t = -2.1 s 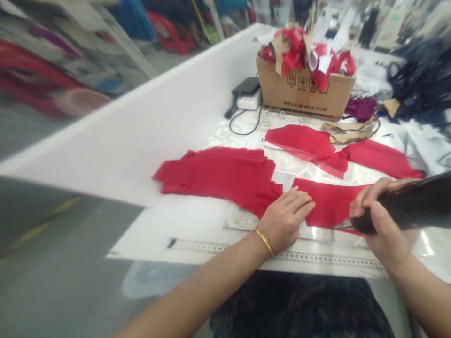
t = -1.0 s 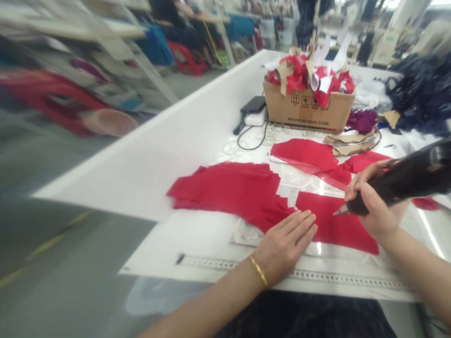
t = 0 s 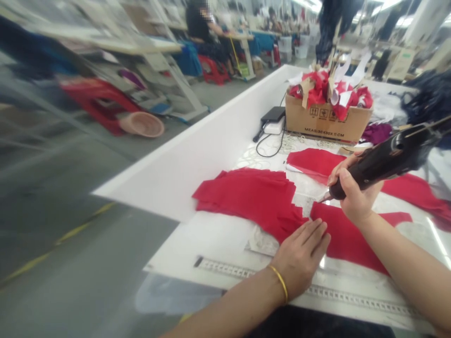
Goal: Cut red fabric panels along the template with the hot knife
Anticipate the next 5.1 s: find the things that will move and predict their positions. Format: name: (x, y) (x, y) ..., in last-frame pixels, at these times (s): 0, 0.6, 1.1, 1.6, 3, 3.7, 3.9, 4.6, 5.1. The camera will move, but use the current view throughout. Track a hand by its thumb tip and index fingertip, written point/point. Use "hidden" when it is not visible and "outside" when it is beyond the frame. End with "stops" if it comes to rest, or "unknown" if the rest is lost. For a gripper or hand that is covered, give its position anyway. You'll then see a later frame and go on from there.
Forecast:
black handheld hot knife: (378, 161) (367, 166) (368, 176) (385, 192) (392, 169) (423, 176) (447, 182) outside outside
left hand: (314, 248)/(329, 237) (315, 248)/(328, 238) (316, 249)/(329, 238) (329, 267)/(333, 264) (331, 239)/(336, 229) (357, 240)/(356, 242) (374, 243)/(376, 239) (375, 246)/(380, 241) (374, 249)/(382, 243)
right hand: (338, 168)/(356, 157) (329, 169)/(336, 170) (321, 186)/(332, 182) (336, 196)/(348, 190) (349, 173)/(361, 171) (378, 176)/(386, 173) (402, 179)/(417, 171) (412, 181)/(422, 178) (432, 182)/(449, 178)

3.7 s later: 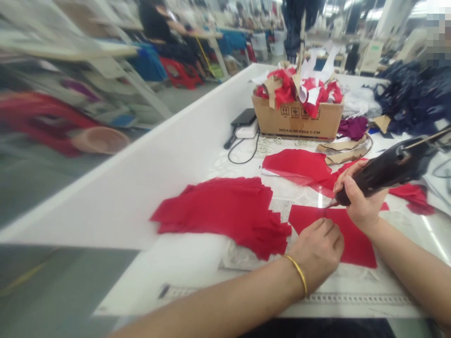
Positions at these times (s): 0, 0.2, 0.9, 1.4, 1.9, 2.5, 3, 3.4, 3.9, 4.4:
black handheld hot knife: (386, 169) (408, 172) (420, 177) (440, 176) outside outside outside hidden hidden hidden
red fabric panel: (338, 231) (338, 231) (338, 231) (338, 231) (338, 231) (338, 231) (329, 236) (341, 243) (308, 241) (236, 224)
left hand: (337, 238)/(337, 240) (354, 239)/(356, 234) (355, 242)/(360, 236) (355, 244)/(363, 237) (351, 245)/(362, 239) (347, 235)/(357, 230) (310, 209)/(306, 210) (317, 234)/(309, 238) (283, 228)/(274, 231) (162, 200)/(180, 210)
right hand: (345, 174)/(354, 169) (368, 173)/(383, 164) (379, 175)/(389, 170) (399, 173)/(415, 167) (410, 167)/(429, 164) (419, 164)/(441, 165) (417, 164)/(443, 162) unknown

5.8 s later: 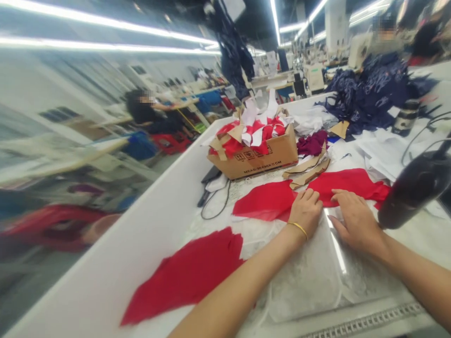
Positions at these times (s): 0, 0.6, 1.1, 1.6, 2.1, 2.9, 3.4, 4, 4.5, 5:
red fabric panel: (345, 184) (322, 257) (325, 241) (315, 250) (322, 249) (315, 250) (306, 257) (313, 254) stops
sheer red mesh piece: (264, 215) (264, 215) (264, 215) (264, 215) (264, 215) (264, 215) (264, 215) (271, 219) (286, 232) (306, 250)
left hand: (320, 203)/(319, 209) (276, 289)/(276, 282) (323, 309)/(318, 254) (411, 333)/(389, 263) (371, 314)/(362, 259) (352, 315)/(344, 259) (366, 332)/(351, 267) (364, 314)/(347, 263) (281, 221)/(286, 220) (267, 276)/(277, 274)
right hand: (331, 212)/(328, 203) (338, 204)/(333, 199) (338, 201)/(335, 198) (341, 194)/(340, 193) (342, 194)/(340, 193) (400, 253)/(389, 247) (328, 263)/(320, 269) (303, 217)/(306, 220) (319, 243)/(332, 237) (369, 248)/(368, 243)

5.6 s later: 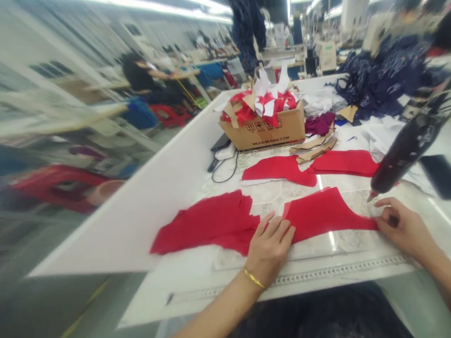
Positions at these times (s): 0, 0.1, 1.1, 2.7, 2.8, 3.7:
black handheld hot knife: (405, 152) (405, 152) (400, 155) outside outside hidden
sheer red mesh piece: (319, 210) (318, 211) (309, 217) stops
left hand: (287, 230)/(294, 231) (287, 230)/(294, 230) (379, 270)/(379, 236) (398, 274)/(389, 237) (396, 275)/(388, 236) (351, 250)/(343, 214)
right hand: (377, 218)/(377, 210) (377, 218)/(376, 211) (368, 172)/(381, 156) (391, 181)/(402, 184) (392, 181)/(403, 186) unknown

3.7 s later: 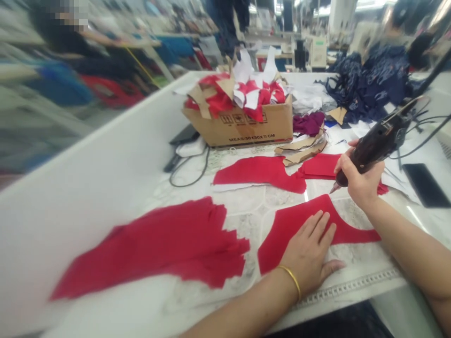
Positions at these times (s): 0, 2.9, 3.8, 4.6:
black handheld hot knife: hidden (322, 187) (319, 162) (321, 182)
left hand: (344, 267)/(334, 225) (354, 271)/(332, 226) (348, 282)/(330, 229) (348, 281)/(331, 229)

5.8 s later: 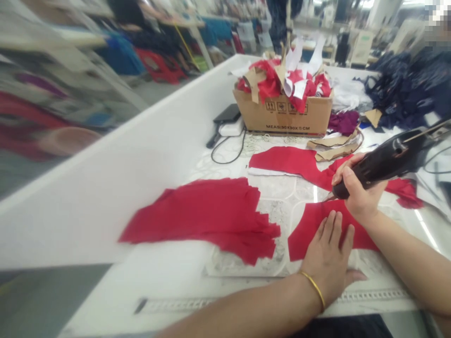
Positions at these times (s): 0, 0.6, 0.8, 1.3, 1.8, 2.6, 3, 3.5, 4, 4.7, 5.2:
black handheld hot knife: (381, 163) (393, 164) (408, 162) (418, 165) (417, 191) (370, 248) (376, 240) (401, 234) (421, 234) (445, 233) outside
left hand: (365, 278)/(350, 225) (368, 277)/(349, 225) (369, 279)/(351, 226) (365, 274)/(351, 225) (312, 231)/(331, 218) (319, 229)/(324, 217) (320, 229)/(325, 217) (322, 234)/(325, 221) (321, 233)/(326, 222) (320, 232)/(324, 222) (361, 267)/(365, 242)
right hand: (339, 167)/(349, 164) (358, 166)/(367, 162) (371, 162)/(381, 155) (379, 163)/(389, 159) (373, 186)/(382, 178) (323, 242)/(337, 225) (325, 237)/(340, 227) (357, 228)/(369, 218) (389, 222)/(403, 211) (417, 220)/(432, 213) outside

